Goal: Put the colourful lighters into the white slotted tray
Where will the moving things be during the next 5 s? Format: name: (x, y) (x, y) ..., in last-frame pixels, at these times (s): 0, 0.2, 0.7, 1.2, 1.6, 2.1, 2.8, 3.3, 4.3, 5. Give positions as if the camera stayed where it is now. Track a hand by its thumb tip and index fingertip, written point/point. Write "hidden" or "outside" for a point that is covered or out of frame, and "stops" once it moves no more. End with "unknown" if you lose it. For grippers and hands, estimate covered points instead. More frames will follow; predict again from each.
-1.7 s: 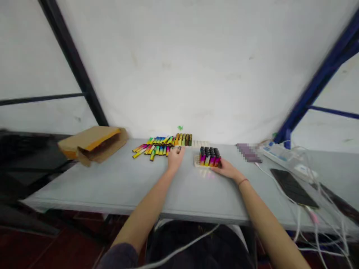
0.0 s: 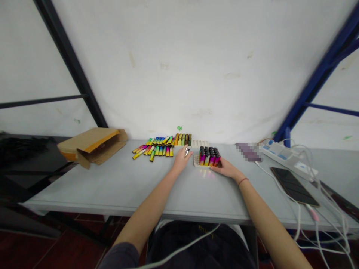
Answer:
brown and yellow lighter: (187, 152) (189, 154) (191, 152) (196, 152) (197, 152) (197, 152) (197, 152) (197, 152) (197, 152) hidden
pale yellow gradient lighter: (171, 151) (171, 151) (171, 151) (171, 151) (171, 151) (177, 153) (180, 150) (182, 152) (181, 150) (195, 151)
left hand: (191, 152)/(189, 146) (193, 155)/(190, 151) (190, 149)/(192, 147) (195, 151)/(197, 146) (189, 149)/(190, 144) (176, 156)/(177, 156) (186, 151)/(184, 150) (180, 145)/(182, 154) (185, 145)/(185, 148) (196, 152)/(196, 147)

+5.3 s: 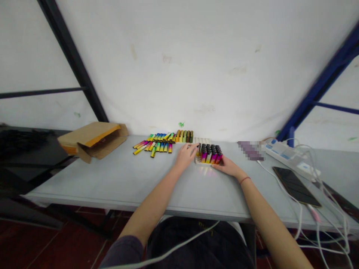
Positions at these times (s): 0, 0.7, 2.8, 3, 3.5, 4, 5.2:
green and yellow lighter: (153, 152) (152, 148) (182, 149) (182, 149) (195, 150) (198, 151) (198, 152)
magenta and yellow lighter: (170, 148) (170, 148) (170, 148) (170, 148) (170, 148) (170, 148) (183, 146)
left hand: (195, 148)/(197, 144) (155, 152)/(151, 151) (179, 142)/(183, 149) (180, 142)/(184, 148) (198, 151)/(198, 148) (197, 152)/(200, 149) (187, 145)/(186, 148)

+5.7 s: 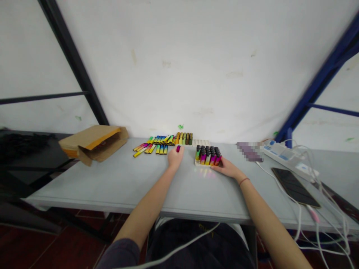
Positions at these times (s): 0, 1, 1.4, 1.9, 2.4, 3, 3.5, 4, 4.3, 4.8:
magenta and yellow lighter: (178, 149) (178, 148) (188, 150) (196, 155) (197, 157) stops
blue and yellow lighter: (165, 149) (165, 149) (165, 149) (165, 149) (165, 149) (169, 148) (178, 146) (177, 147) (176, 148) (173, 147)
left hand: (181, 147)/(182, 153) (183, 146)/(181, 147) (193, 149)/(192, 148) (196, 156)/(199, 152) (196, 154)/(200, 153) (170, 151)/(170, 151) (178, 149)/(179, 146) (182, 144)/(181, 148) (180, 145)/(180, 151) (177, 144)/(177, 148)

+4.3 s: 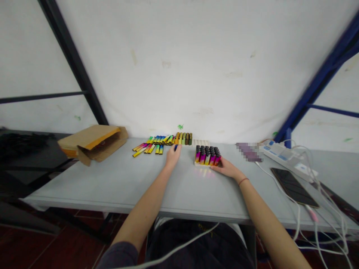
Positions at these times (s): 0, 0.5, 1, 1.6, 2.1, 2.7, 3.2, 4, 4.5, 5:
white slotted tray filled with lighters: (208, 159) (208, 159) (208, 159) (208, 159) (208, 159) (218, 161) (229, 158) (204, 142) stops
white slotted tray, mostly empty: (201, 143) (201, 143) (201, 143) (201, 143) (201, 143) (201, 143) (201, 151) (195, 160) stops
blue and yellow lighter: (176, 148) (173, 147) (173, 146) (192, 151) (197, 158) (207, 159) (218, 156) (196, 142) stops
left hand: (180, 145)/(179, 151) (176, 144)/(177, 148) (178, 144)/(175, 145) (194, 151)/(196, 149) (197, 156)/(200, 152) (199, 149)/(202, 147) (205, 161)/(205, 158) (199, 173)/(202, 169) (198, 171)/(202, 168) (168, 148)/(170, 147)
right hand: (211, 167)/(211, 159) (211, 167)/(211, 159) (210, 167)/(211, 159) (210, 167)/(210, 157) (210, 167)/(210, 157) (220, 170)/(222, 158) (230, 167)/(234, 160) (208, 150)/(211, 145) (206, 147)/(214, 142) (203, 166)/(201, 160)

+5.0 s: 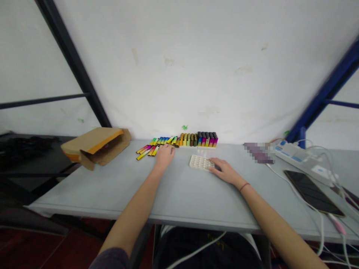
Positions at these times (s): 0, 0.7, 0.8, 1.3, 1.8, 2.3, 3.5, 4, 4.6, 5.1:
blue and yellow lighter: (170, 151) (176, 152) (178, 151) (183, 150) (179, 151) (176, 149) (210, 153) (213, 155) stops
green and yellow lighter: (161, 151) (161, 151) (161, 151) (161, 151) (161, 151) (161, 151) (161, 151) (161, 151) (169, 151) (176, 151)
left hand: (173, 150)/(174, 149) (177, 154)/(176, 152) (179, 153)/(179, 151) (188, 150)/(186, 149) (184, 149)/(184, 152) (179, 147)/(179, 150) (210, 153)/(212, 150) (213, 155)/(214, 150) (165, 148)/(166, 150) (176, 154)/(176, 153)

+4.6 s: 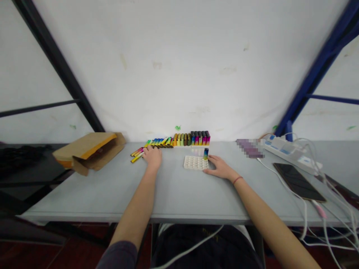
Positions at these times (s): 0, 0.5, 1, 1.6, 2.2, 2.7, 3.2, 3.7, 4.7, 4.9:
green and yellow lighter: (163, 152) (170, 151) (173, 151) (177, 149) (175, 148) (191, 149) (205, 157) stops
bunch of pink and yellow lighters: (138, 154) (138, 154) (138, 154) (138, 154) (138, 154) (138, 154) (138, 154) (138, 154) (145, 154) (153, 155)
left hand: (160, 150)/(160, 151) (170, 154)/(171, 154) unknown

